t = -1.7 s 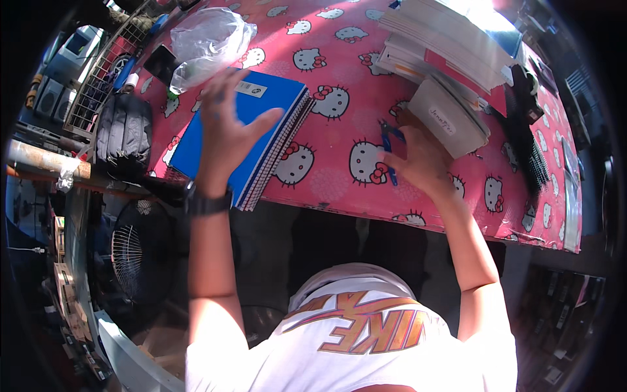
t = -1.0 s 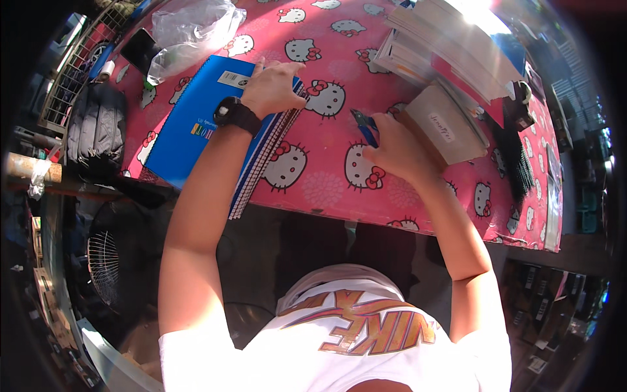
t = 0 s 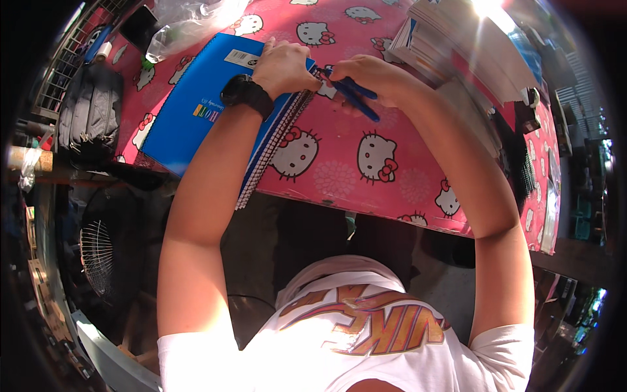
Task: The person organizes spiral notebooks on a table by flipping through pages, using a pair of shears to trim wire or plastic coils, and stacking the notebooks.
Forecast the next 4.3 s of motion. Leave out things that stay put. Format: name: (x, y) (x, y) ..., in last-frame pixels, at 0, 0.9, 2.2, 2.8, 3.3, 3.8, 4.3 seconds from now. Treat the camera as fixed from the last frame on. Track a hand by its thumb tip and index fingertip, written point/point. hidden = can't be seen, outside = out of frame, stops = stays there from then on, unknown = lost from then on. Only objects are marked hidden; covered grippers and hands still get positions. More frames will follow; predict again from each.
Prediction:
blue-handled cutters: (350, 92) (338, 75) (327, 81) (333, 89) (340, 101) (335, 86) (334, 111)
right hand: (333, 80)/(331, 83) (343, 90)/(341, 74) (331, 93)/(331, 83) (336, 105)/(336, 84) (326, 92)/(324, 93) (336, 102)/(338, 83) (322, 86)/(319, 95)

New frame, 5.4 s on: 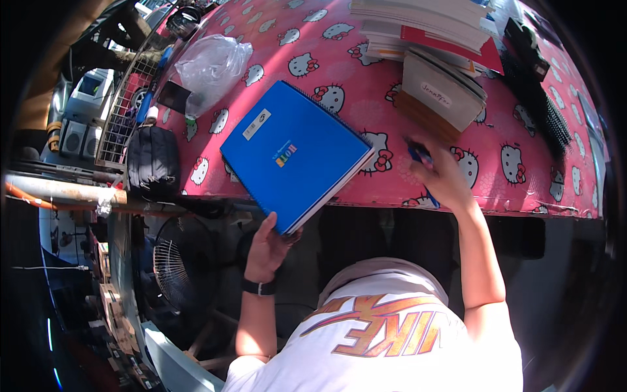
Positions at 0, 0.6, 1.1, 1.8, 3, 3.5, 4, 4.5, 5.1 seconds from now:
stack of spiral notebooks: (294, 157) (309, 145) (320, 147) (326, 204) (323, 119) (351, 113) (313, 106) (345, 109) (280, 124)
blue-handled cutters: (421, 160) (422, 223) (477, 163) stops
left hand: (270, 212)/(287, 210) (341, 209)/(347, 211) (335, 92)/(330, 75) (292, 167)/(291, 151) (258, 159)/(213, 105) (330, 144)/(251, 27) (399, 146)/(381, 54) (260, 136)/(211, 79) (268, 129)/(256, 106)
right hand: (410, 163)/(402, 148) (421, 231)/(415, 197) (443, 204)/(445, 194) (358, 227)/(373, 194) (388, 143)/(403, 96) (391, 127)/(405, 87) (390, 145)/(409, 87) (387, 142)/(409, 94) (350, 123)/(356, 71)

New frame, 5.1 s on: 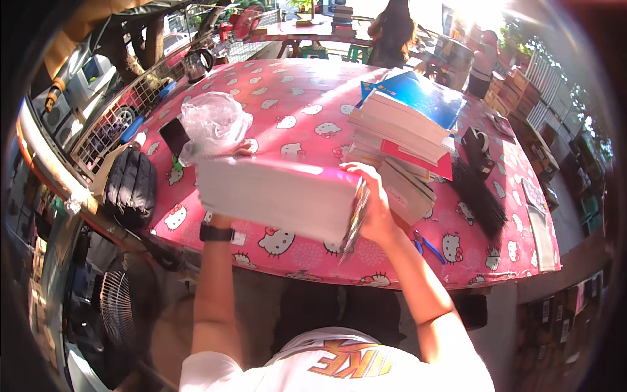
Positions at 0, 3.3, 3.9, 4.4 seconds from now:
stack of spiral notebooks: (281, 198) (289, 205) (288, 210) (285, 207)
blue-handled cutters: (425, 245) (446, 246) (374, 253) (321, 260)
left hand: (265, 198)/(259, 176) (248, 224)/(247, 233) (275, 263)/(256, 270) (281, 268)/(272, 268)
right hand: (338, 210)/(356, 173) (461, 252)/(442, 239) (367, 268)/(368, 244) (332, 270)/(326, 249)

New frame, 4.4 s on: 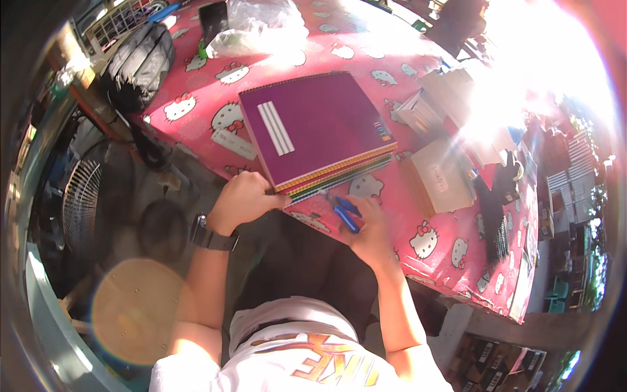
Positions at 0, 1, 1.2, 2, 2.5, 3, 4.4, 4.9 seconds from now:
blue-handled cutters: (344, 211) (310, 209) (313, 211) (314, 216) (309, 216) (320, 216) (307, 217) (394, 206)
bunch of spiral coil offcuts: hidden (273, 195) (269, 198) (264, 196) (266, 199) (266, 198) (265, 204) (333, 212)
left hand: (288, 203)/(274, 199) (281, 200)/(272, 197) (277, 202)/(271, 197) (274, 202)/(272, 195) (279, 202)/(276, 195) (280, 202)/(277, 196) (279, 207)/(280, 202) (341, 222)/(344, 206)
right hand: (343, 226)/(347, 200) (315, 224)/(324, 212) (318, 227)/(326, 211) (320, 232)/(328, 213) (317, 230)/(325, 212) (326, 232)/(336, 214) (323, 231)/(330, 217) (376, 221)/(377, 207)

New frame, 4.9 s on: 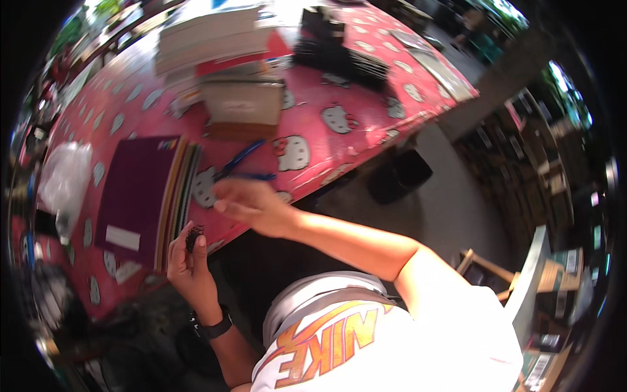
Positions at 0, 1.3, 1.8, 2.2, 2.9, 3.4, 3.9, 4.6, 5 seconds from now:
blue-handled cutters: (238, 167) (238, 167) (248, 177) (255, 174) (213, 254) (185, 261) (192, 261) (203, 261) (200, 268)
left hand: (205, 235)/(197, 223) (100, 209)/(85, 194) (115, 271)/(105, 275) (152, 268)/(166, 264) (147, 260)/(160, 254) (140, 253)/(161, 248) stops
right hand: (227, 201)/(220, 190) (239, 181)/(234, 175) (258, 194)/(243, 157) (256, 177)/(245, 164) (224, 268)/(200, 242) (201, 265)/(173, 244) (200, 267)/(187, 255) (206, 267)/(191, 249) (212, 268)/(189, 249)

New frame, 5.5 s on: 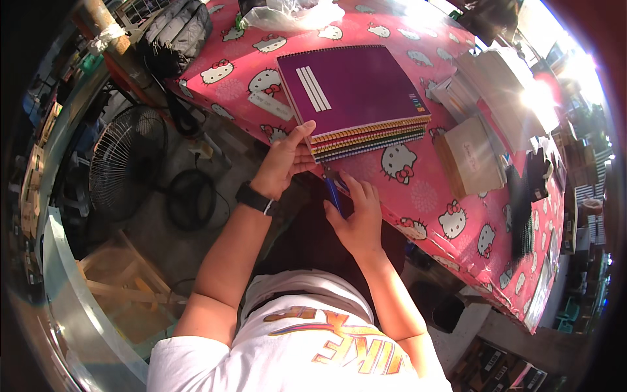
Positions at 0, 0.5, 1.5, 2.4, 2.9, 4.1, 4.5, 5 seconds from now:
stack of spiral notebooks: (353, 98) (354, 98) (353, 99) (362, 107) (375, 82) (387, 67) (379, 138) (364, 61)
blue-handled cutters: (333, 188) (336, 197) (443, 224) (482, 245) stops
left hand: (310, 124)/(316, 140) (310, 124)/(314, 140) (303, 116)/(314, 135) (336, 71)/(341, 72) (326, 82)/(327, 56) (352, 55)/(346, 26) (339, 55)/(359, 5) (326, 28)/(335, 39)
right hand: (330, 204)/(343, 174) (330, 203)/(339, 177) (426, 232)/(446, 213) (394, 119)/(418, 111) (411, 106)/(437, 81) (405, 91)/(420, 76) (436, 146)/(428, 137) (411, 61)/(424, 54)

